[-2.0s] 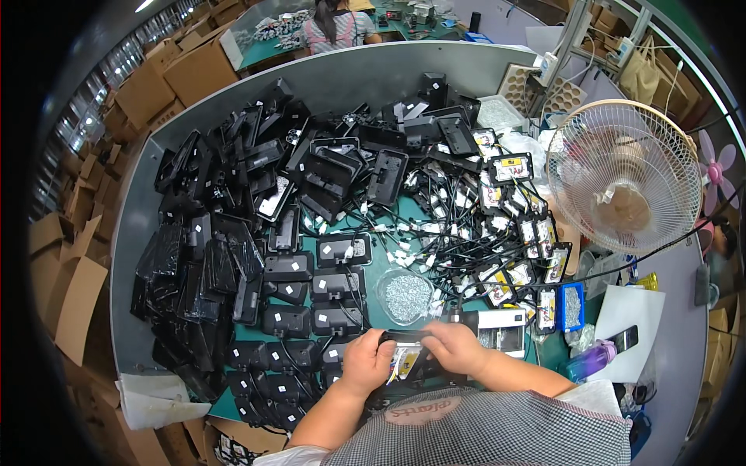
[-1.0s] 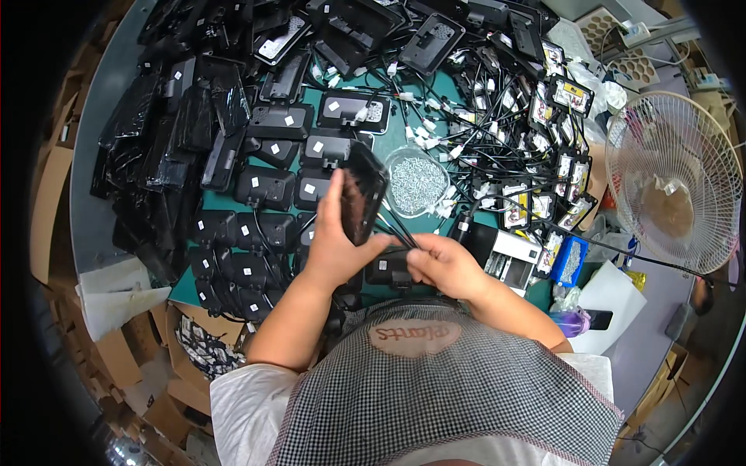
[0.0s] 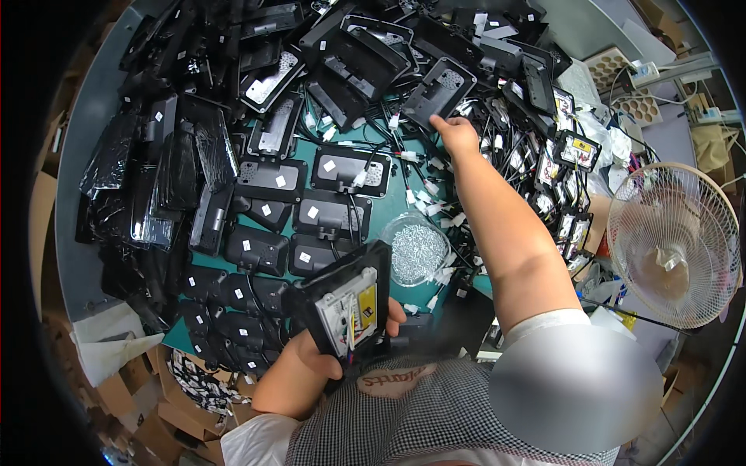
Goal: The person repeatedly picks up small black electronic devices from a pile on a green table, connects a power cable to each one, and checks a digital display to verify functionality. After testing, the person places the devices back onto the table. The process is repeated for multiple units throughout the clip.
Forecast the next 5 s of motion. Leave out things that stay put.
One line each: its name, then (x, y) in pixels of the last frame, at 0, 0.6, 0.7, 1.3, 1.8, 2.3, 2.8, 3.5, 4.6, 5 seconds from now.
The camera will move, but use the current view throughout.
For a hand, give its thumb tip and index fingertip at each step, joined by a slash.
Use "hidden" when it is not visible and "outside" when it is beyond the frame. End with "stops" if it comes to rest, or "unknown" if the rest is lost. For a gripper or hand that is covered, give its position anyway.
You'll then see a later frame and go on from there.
black display unit with film-covered front and cable: (345, 305) (407, 290) (445, 309) (432, 334) (389, 312) (397, 317) (401, 323) (440, 375) (439, 350) (393, 321)
black plastic back cover: (438, 93) (440, 207) (414, 234) (465, 332) (429, 304) (422, 304) (431, 326) (461, 385) (437, 360) (387, 331)
left hand: (336, 377)/(382, 283) (406, 346)/(375, 254) (422, 354)/(412, 273) (406, 366)/(407, 310) (408, 356)/(350, 290) (414, 355)/(362, 282) (416, 369)/(371, 295) (434, 409)/(426, 339) (414, 357)/(402, 342) (399, 358)/(388, 330)
right hand: (436, 120)/(451, 122) (474, 178)/(463, 172) (459, 207)/(445, 201) (456, 277)/(438, 270) (415, 362)/(424, 342) (425, 358)/(419, 358) (434, 354)/(445, 331) (447, 390)/(445, 312) (427, 330)/(451, 309) (406, 337)/(400, 315)

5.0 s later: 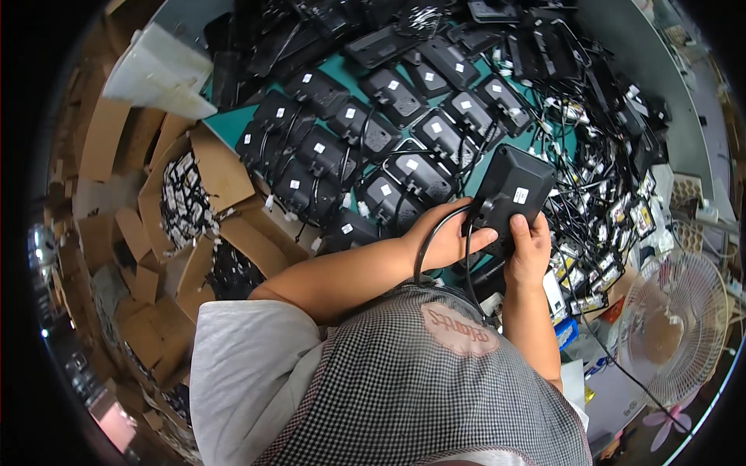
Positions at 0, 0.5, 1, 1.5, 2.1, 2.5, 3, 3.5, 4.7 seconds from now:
black display unit with film-covered front and cable: (508, 200) (344, 182) (354, 242) (373, 254) (449, 245) (451, 226) (449, 229) (455, 239) (460, 239)
black plastic back cover: (508, 200) (344, 182) (354, 242) (373, 254) (449, 245) (451, 226) (449, 229) (455, 239) (460, 239)
assembled black device with white sticker: (453, 247) (453, 247) (446, 237) (430, 260) (426, 257) (426, 257) (440, 267) (444, 274) (433, 267)
left hand: (491, 236)/(488, 212) (343, 213)/(346, 196) (350, 269)/(353, 257) (369, 281)/(370, 265) (453, 250)/(449, 255) (469, 243)/(465, 260) (418, 259)/(407, 257) (442, 265)/(450, 240) (435, 271)/(442, 240)
right hand: (516, 216)/(513, 202) (458, 236)/(461, 229) (450, 265)/(450, 232) (442, 265)/(441, 244) (463, 206)/(461, 198) (463, 247)/(452, 204) (467, 245)/(445, 208) (460, 236)/(454, 216) (614, 205)/(638, 217)

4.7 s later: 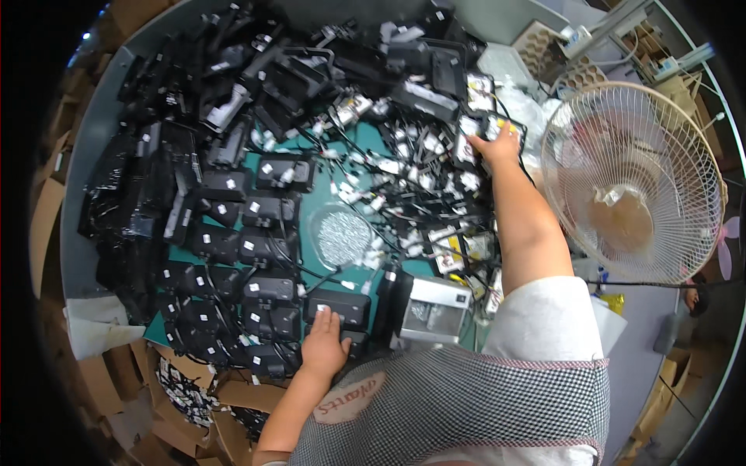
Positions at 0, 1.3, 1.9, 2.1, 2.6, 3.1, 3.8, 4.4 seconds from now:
digital display module with cable: (504, 132) (579, 357) (422, 350) (393, 349) (411, 307) (436, 280) (358, 332) (375, 359)
glossy film-covered front cover: hidden hidden hidden hidden (181, 164) (184, 153) (248, 285) (325, 377)
left hand: (348, 342)/(334, 315) (344, 319)/(329, 297) (349, 324)/(341, 304) (350, 327)/(342, 311) (207, 178)/(189, 170) (213, 168)/(179, 159) (218, 286)/(222, 266) (295, 361)/(311, 353)
right hand: (474, 140)/(510, 123) (585, 312)/(564, 292) (467, 332)/(460, 293) (444, 334)/(436, 296) (458, 297)/(445, 273) (477, 282)/(460, 260) (392, 314)/(380, 303) (372, 359)/(358, 350)

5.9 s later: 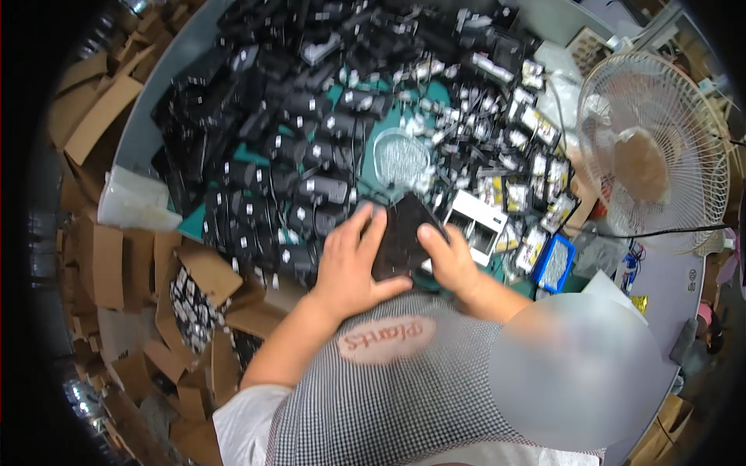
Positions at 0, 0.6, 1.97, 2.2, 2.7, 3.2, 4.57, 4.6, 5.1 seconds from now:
digital display module with cable: (408, 236) (386, 220) (374, 269) (367, 264) (371, 263) (368, 232) (325, 213) (324, 210) (319, 194)
glossy film-covered front cover: (404, 236) (387, 209) (379, 256) (372, 249) (375, 245) (357, 212) (324, 209) (323, 206) (311, 180)
left hand: (403, 284)/(382, 211) (343, 236)/(343, 225) (366, 258)/(358, 251) (340, 242)/(337, 235) (332, 236)/(332, 236) (380, 291)/(384, 206) (346, 237)/(291, 189) (345, 235)/(292, 187) (344, 229)/(330, 178)
right hand: (421, 228)/(403, 235) (441, 209)/(436, 193) (386, 265)/(380, 254) (387, 265)/(379, 252) (405, 250)/(399, 244) (396, 218)/(379, 225) (416, 276)/(419, 274) (415, 275)/(418, 271) (453, 128)/(453, 124)

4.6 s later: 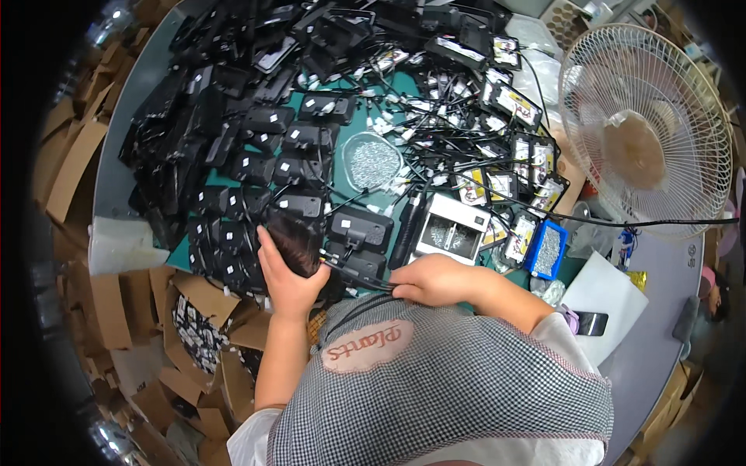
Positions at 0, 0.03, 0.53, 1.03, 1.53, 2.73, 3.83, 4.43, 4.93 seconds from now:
digital display module with cable: (296, 245) (294, 242) (286, 227) (305, 228) (368, 189) (325, 233) (359, 265) (367, 261) (373, 253)
glossy film-covered front cover: (294, 242) (292, 240) (276, 223) (300, 226) (368, 189) (326, 230) (359, 265) (367, 261) (373, 253)
black plastic back cover: (456, 50) (456, 50) (456, 50) (454, 49) (404, 217) (349, 205) (384, 247) (388, 249) (389, 258)
left hand: (322, 262)/(258, 226) (322, 260)/(258, 225) (316, 262)/(296, 206) (336, 271)/(294, 198) (364, 237)/(325, 155) (352, 268)/(302, 213) (375, 317)/(344, 227) (377, 319)/(348, 229) (372, 297)/(351, 266)
right hand: (397, 295)/(401, 289) (396, 293)/(400, 287) (419, 126)/(419, 121) (472, 65)/(475, 60) (406, 184)/(396, 176) (360, 261)/(354, 248) (377, 308)/(366, 180) (367, 302)/(369, 187) (405, 191)/(380, 189)

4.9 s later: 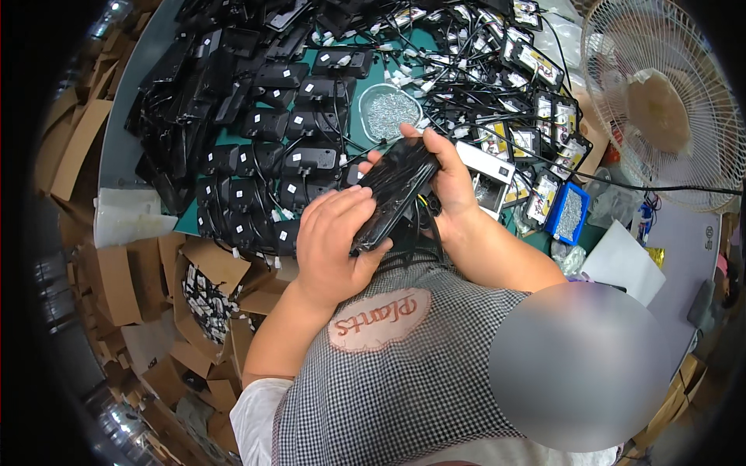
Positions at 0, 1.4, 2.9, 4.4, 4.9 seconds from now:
digital display module with cable: (393, 192) (346, 211) (336, 177) (389, 142) (385, 141)
glossy film-covered front cover: (393, 192) (346, 211) (336, 177) (389, 142) (385, 141)
black plastic back cover: (410, 198) (346, 211) (336, 177) (389, 142) (385, 141)
clear plastic bowl of screws: (390, 113) (390, 113) (411, 74) (403, 69) (403, 69)
left hand: (392, 240)/(369, 202) (323, 197)/(327, 186) (314, 163)/(313, 161) (377, 140)/(353, 147) (397, 162)/(388, 142)
right hand: (429, 128)/(401, 129) (351, 216)/(352, 196) (421, 53)/(423, 51) (416, 160)/(389, 137) (414, 157)/(388, 144)

